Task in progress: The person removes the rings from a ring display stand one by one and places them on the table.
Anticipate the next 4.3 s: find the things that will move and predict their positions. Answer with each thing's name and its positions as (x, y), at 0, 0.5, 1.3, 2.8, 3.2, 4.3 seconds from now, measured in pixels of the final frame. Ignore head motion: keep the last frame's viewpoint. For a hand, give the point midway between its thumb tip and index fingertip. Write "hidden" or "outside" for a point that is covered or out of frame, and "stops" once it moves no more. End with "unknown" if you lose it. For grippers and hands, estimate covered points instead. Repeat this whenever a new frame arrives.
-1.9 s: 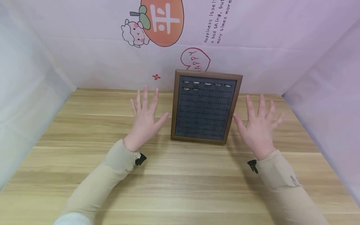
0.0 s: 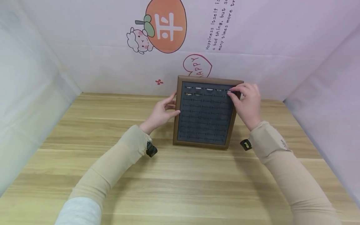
thin silver ring: (229, 91) (229, 92) (233, 91) (266, 123) (267, 129) (264, 133)
right hand: (233, 91) (234, 92) (238, 92) (271, 124) (270, 130) (268, 136)

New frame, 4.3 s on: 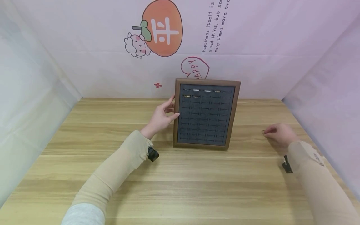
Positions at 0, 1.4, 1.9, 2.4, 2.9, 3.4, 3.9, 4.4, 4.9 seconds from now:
right hand: (267, 135) (275, 105) (251, 102) (234, 97) (225, 93) (222, 92) (222, 92) (223, 94) (225, 95)

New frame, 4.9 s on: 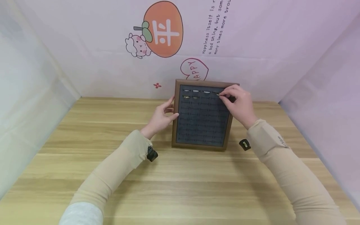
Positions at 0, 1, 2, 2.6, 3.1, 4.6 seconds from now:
patterned gold ring: (218, 94) (229, 104) (257, 117) (262, 131) (263, 138) (262, 140)
right hand: (224, 96) (235, 106) (263, 120) (268, 134) (268, 141) (271, 121)

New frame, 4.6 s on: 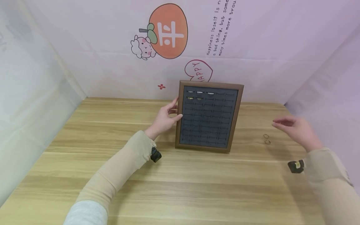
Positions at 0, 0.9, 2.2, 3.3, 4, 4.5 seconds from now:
right hand: (276, 123) (259, 109) (218, 94) stops

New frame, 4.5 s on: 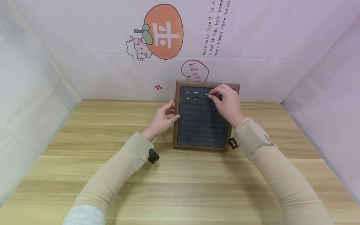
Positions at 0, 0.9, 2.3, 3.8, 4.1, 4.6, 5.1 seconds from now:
bright silver band ring: (207, 94) (212, 94) (261, 120) (271, 136) stops
right hand: (213, 94) (216, 96) (266, 123) (276, 139) (280, 132) (278, 121) (260, 118)

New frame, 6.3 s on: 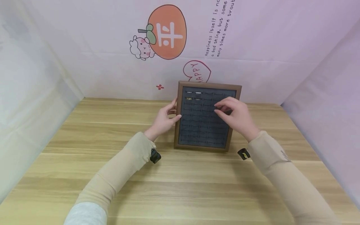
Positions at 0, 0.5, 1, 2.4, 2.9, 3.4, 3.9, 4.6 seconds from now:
thin bronze ring: (198, 99) (198, 99) (198, 99) (198, 100) (198, 101) (205, 106) (218, 116) (255, 122)
right hand: (219, 109) (207, 101) (202, 100) (204, 102) (204, 103) (210, 108) (225, 119) (261, 126)

